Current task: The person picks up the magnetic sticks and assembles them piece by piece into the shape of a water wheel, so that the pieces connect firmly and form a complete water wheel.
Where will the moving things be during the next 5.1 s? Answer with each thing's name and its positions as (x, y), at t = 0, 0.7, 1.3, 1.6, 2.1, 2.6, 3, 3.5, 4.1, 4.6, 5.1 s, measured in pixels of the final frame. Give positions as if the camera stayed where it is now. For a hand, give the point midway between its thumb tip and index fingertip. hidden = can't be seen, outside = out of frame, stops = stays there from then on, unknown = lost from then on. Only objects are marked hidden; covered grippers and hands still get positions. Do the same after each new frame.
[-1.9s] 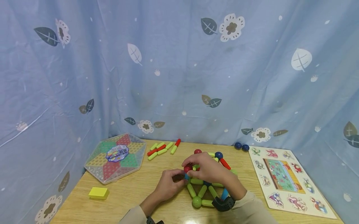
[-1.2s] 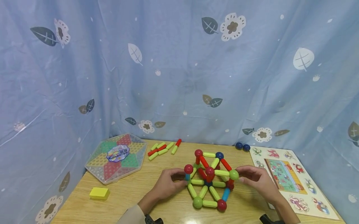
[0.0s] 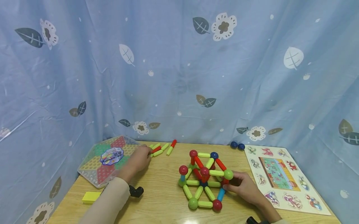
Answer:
yellow-green magnetic stick: hidden hidden (184, 154) (188, 163) stops
left hand: (151, 156) (146, 162) (185, 151) (190, 156) (190, 155) (182, 174) (186, 182) (187, 183) (160, 165) (154, 158) (153, 163)

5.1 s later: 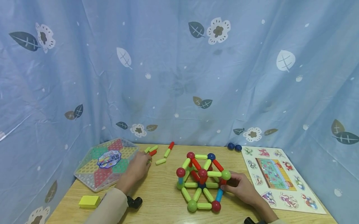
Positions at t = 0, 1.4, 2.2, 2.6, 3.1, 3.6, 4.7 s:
magnetic stick-and-ball wheel: (203, 181) (203, 181) (203, 181) (202, 181) (211, 186) (212, 182) (206, 189)
yellow-green magnetic stick: (186, 164) (186, 164) (186, 164) (186, 164) (196, 187) (206, 188) (225, 188)
yellow-green magnetic stick: hidden (192, 171) (194, 173) (191, 172) (209, 188) (217, 183) (219, 177)
left hand: (151, 165) (199, 174) (198, 175) (182, 178) (185, 190) (190, 177) (186, 196)
right hand: (221, 184) (221, 184) (221, 184) (220, 183) (227, 180) (226, 174) (223, 191)

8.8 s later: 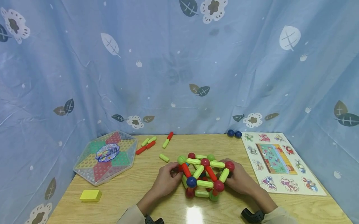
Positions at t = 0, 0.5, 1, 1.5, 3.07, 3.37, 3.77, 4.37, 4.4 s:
magnetic stick-and-ball wheel: (205, 177) (205, 177) (205, 177) (204, 177) (199, 178) (193, 172) (200, 169) (204, 164) (204, 164)
yellow-green magnetic stick: (224, 175) (224, 176) (224, 176) (223, 177) (216, 181) (204, 181) (208, 181) (201, 172) (201, 172)
yellow-green magnetic stick: (217, 164) (217, 164) (217, 164) (217, 166) (211, 169) (204, 168) (211, 169) (211, 166) (211, 166)
left hand: (185, 172) (185, 172) (185, 172) (184, 172) (193, 206) (194, 194) (197, 191) (197, 180) (197, 180)
right hand: (218, 172) (218, 174) (218, 175) (219, 174) (220, 183) (215, 183) (221, 184) (217, 186) (217, 186)

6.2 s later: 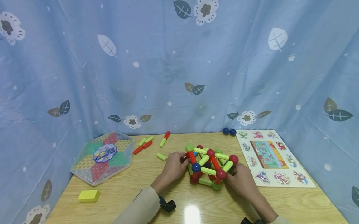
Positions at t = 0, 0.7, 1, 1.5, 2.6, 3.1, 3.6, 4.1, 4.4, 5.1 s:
magnetic stick-and-ball wheel: (210, 167) (212, 169) (212, 171) (210, 174) (206, 170) (203, 167) (201, 169) (201, 169) (200, 169) (201, 172)
yellow-green magnetic stick: (227, 166) (230, 169) (231, 170) (230, 173) (227, 180) (221, 187) (219, 188) stops
yellow-green magnetic stick: (222, 156) (223, 158) (224, 159) (222, 162) (220, 167) (217, 178) (215, 182) stops
left hand: (191, 160) (190, 164) (191, 169) (191, 170) (185, 165) (183, 160) (178, 158) (189, 159) stops
right hand: (230, 172) (232, 175) (228, 172) (225, 173) (221, 162) (217, 157) (217, 161) (216, 144) (190, 146) (189, 151)

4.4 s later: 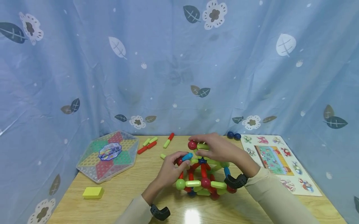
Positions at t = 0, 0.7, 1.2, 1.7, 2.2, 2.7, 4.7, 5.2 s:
yellow-green magnetic stick: (163, 156) (163, 156) (163, 156) (163, 156) (163, 156) (163, 156) (215, 180) (214, 181)
left hand: (192, 159) (191, 160) (186, 168) (191, 173) (190, 172) (190, 172) (220, 184) (189, 187)
right hand: (194, 147) (193, 153) (231, 162) (213, 173) stops

